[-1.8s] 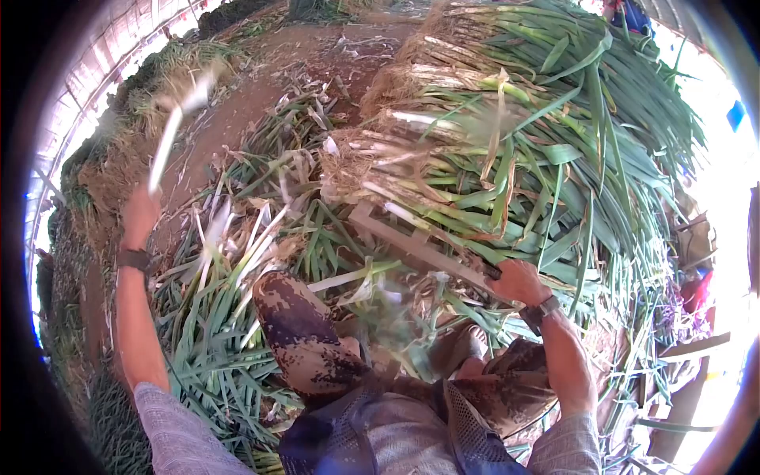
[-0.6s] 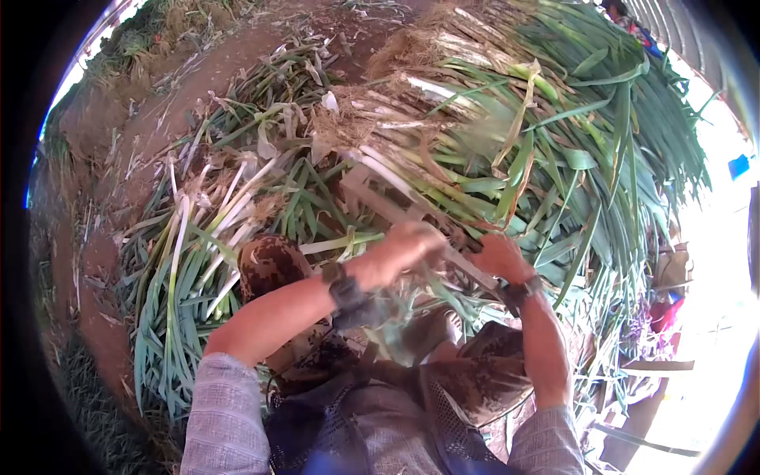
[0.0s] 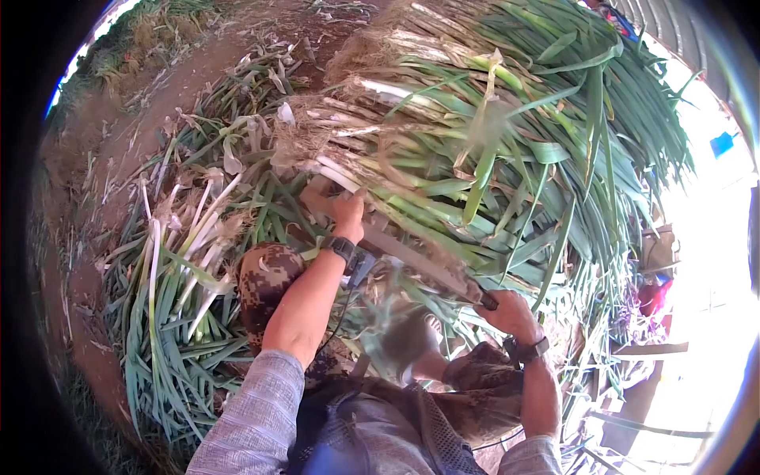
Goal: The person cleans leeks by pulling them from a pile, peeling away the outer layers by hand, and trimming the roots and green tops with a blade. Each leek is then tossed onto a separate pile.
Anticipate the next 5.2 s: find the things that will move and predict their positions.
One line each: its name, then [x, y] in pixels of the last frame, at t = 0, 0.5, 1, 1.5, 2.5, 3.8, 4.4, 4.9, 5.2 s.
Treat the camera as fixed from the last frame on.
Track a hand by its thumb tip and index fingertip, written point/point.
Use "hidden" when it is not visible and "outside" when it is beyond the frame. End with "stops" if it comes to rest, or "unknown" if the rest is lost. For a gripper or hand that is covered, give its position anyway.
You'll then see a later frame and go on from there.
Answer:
long metal tool with black handle: [469, 289] [465, 298] [460, 288] [461, 297] [397, 251] [407, 267] [456, 255] [462, 256] [468, 265]
leek: [382, 208] [361, 225] [357, 225] [363, 230] [358, 243] [322, 231] [292, 222] [107, 188] hidden
left hand: [365, 183]/[365, 188] [318, 176]/[324, 178] [326, 186]/[324, 189] [330, 188]/[327, 190] [312, 183]/[327, 191] [269, 170]/[279, 169] [257, 149]/[261, 150] [135, 98]/[128, 80] [170, 178]/[162, 163]
right hand: [477, 307]/[487, 303] [474, 310]/[484, 304] [466, 301]/[477, 295] [469, 309]/[482, 305] [399, 263]/[411, 254] [420, 278]/[423, 262] [462, 269]/[474, 269] [470, 270]/[481, 272] [478, 283]/[489, 278]

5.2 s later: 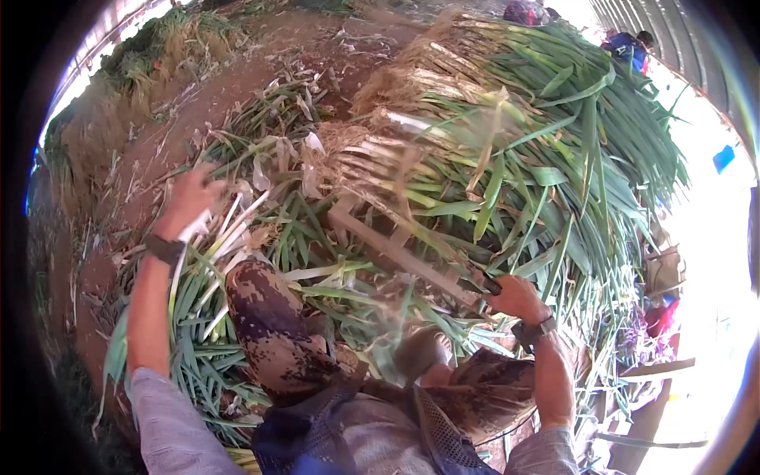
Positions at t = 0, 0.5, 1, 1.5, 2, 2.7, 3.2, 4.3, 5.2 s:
long metal tool with black handle: [477, 277] [481, 287] [477, 281] [462, 272] [458, 275] [415, 239] [434, 274] [419, 264] [448, 262]
leek: [416, 228] [416, 228] [413, 230] [420, 240] [412, 246] [409, 248] [383, 244] [348, 233] [138, 171]
left hand: [217, 179]/[209, 164] [384, 228]/[386, 232] [388, 212]/[389, 214] [398, 222]/[408, 223] [374, 221]/[393, 223] [376, 229]/[393, 233] [358, 213]/[359, 208] [308, 178]/[336, 186] [157, 140]/[150, 132]
right hand: [486, 292]/[497, 289] [491, 306]/[503, 301] [484, 297]/[495, 296] [471, 282]/[483, 277] [465, 286]/[475, 281] [417, 248]/[431, 244] [439, 285]/[447, 276] [429, 276]/[435, 266] [457, 275]/[468, 269]

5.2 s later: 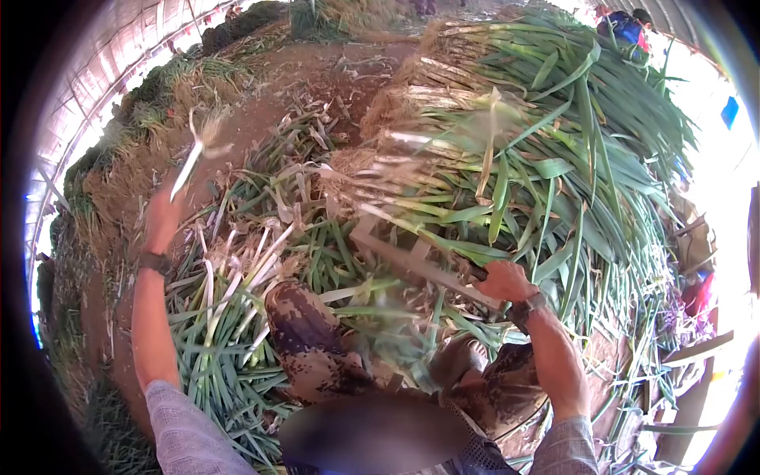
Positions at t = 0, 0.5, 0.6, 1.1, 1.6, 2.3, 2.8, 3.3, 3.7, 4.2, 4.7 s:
long metal tool with black handle: [467, 268] [439, 247] [435, 247] [458, 252] [443, 269] [430, 255] [463, 273] [451, 273] [422, 266] [415, 283] [408, 282]
leek: [437, 241] [437, 241] [437, 241] [414, 229] [421, 252] [419, 252] [393, 241] [394, 253] [391, 255] [383, 275] [389, 280]
left hand: [180, 185]/[173, 179] [365, 215]/[370, 221] [387, 228]/[390, 231] [394, 214]/[396, 212] [418, 285]/[428, 256] [421, 264]/[420, 251] [370, 219]/[376, 218] [363, 231]/[381, 229] [367, 241]/[383, 238] [387, 271]/[393, 276] [395, 282]/[402, 279]
right hand: [476, 279]/[488, 272] [452, 260]/[462, 253] [443, 258]/[455, 251] [456, 268]/[469, 263] [448, 278]/[461, 273] [431, 266]/[440, 256] [467, 286]/[477, 278] [460, 286]/[471, 279] [433, 275]/[440, 268] [428, 293]/[433, 283] [415, 293]/[423, 281]

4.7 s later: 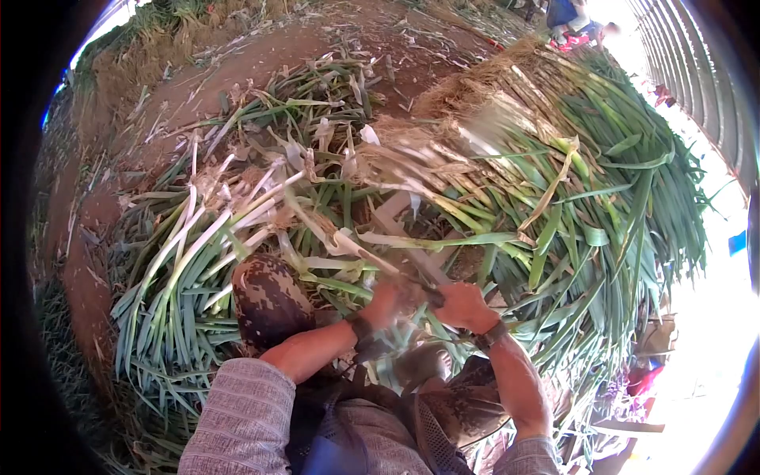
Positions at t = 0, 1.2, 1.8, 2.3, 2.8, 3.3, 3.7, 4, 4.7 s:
long metal tool with black handle: [425, 290] [489, 281] [542, 290] [587, 293] [585, 296] [603, 295] [617, 249] [607, 248] [601, 260]
leek: [398, 275] [84, 149] hidden hidden hidden hidden hidden hidden hidden
bunch of leeks: hidden [537, 176] [537, 176] [581, 175] [559, 207] [549, 217] [555, 184] [551, 196] [545, 198]
left hand: [404, 280]/[412, 279] [95, 108]/[91, 105] [464, 175]/[460, 161] [571, 165]/[571, 134] [547, 179]/[557, 158] [523, 233]/[550, 185] [587, 185]/[582, 165] [578, 203]/[571, 186] [574, 187]/[568, 177]
right hand: [432, 304]/[439, 293] [487, 300]/[498, 297] [544, 322]/[552, 322] [586, 325]/[590, 331] [581, 327]/[582, 330] [588, 338]/[586, 342] [605, 292]/[603, 297] [598, 291]/[595, 296] [599, 296]/[602, 307]

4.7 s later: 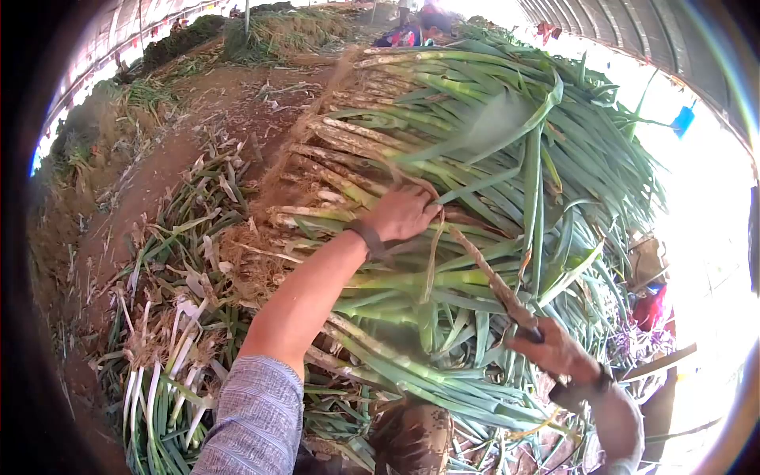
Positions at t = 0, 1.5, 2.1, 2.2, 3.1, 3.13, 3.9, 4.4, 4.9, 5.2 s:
long metal tool with black handle: [501, 291] [514, 321] [477, 332] [465, 366] [404, 437] [402, 433] hidden hidden hidden [395, 418]
bunch of leeks: [433, 220] [406, 295] [373, 297] stops
leek: hidden hidden hidden hidden [367, 405] [367, 405] [333, 384] [336, 367] [344, 415] [335, 450]
left hand: [438, 208]/[432, 197] [444, 332]/[439, 301] [385, 302]/[376, 278] [327, 308]/[312, 292] [312, 371]/[323, 370] [315, 371]/[326, 370] [312, 376]/[326, 366] [310, 327]/[300, 309] [313, 364]/[335, 364] [295, 390]/[318, 408]
right hand: [511, 340]/[524, 346] [540, 369]/[564, 364] [505, 362]/[525, 351] [486, 389]/[509, 378] [414, 451]/[435, 443] [412, 447]/[432, 439] [333, 368]/[356, 357] [380, 415]/[393, 401] [378, 433]/[391, 418] [405, 445]/[424, 432]

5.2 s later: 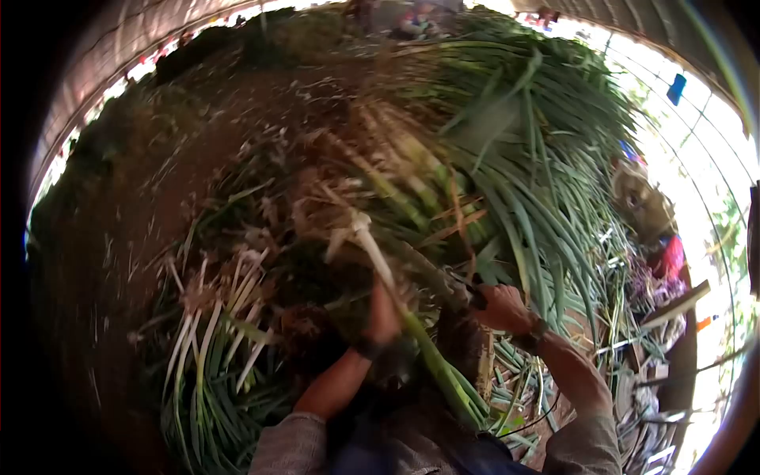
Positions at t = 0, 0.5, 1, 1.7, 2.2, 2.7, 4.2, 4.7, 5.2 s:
long metal tool with black handle: [457, 285] [446, 298] [472, 276] [420, 204] [406, 189] [475, 235] [412, 244] [417, 224] [458, 260]
leek: [410, 321] [389, 306] [332, 257] [113, 309] hidden hidden hidden hidden hidden
leek: hidden hidden [395, 200] [395, 200] [395, 200] [392, 197] [414, 264] [402, 259] [378, 253]
left hand: [378, 264]/[397, 277] [343, 259]/[364, 261] [284, 210]/[294, 212] [117, 269]/[115, 270] [276, 234]/[283, 241] [393, 200]/[393, 202] [408, 250]/[422, 251] [382, 247]/[398, 241] [353, 234]/[358, 235]
right hand: [468, 308]/[480, 300] [464, 313]/[472, 302] [485, 297]/[501, 298] [435, 220]/[452, 215] [420, 201]/[433, 189] [482, 247]/[494, 245] [425, 252]/[442, 239] [424, 240]/[442, 234] [476, 279]/[493, 272]

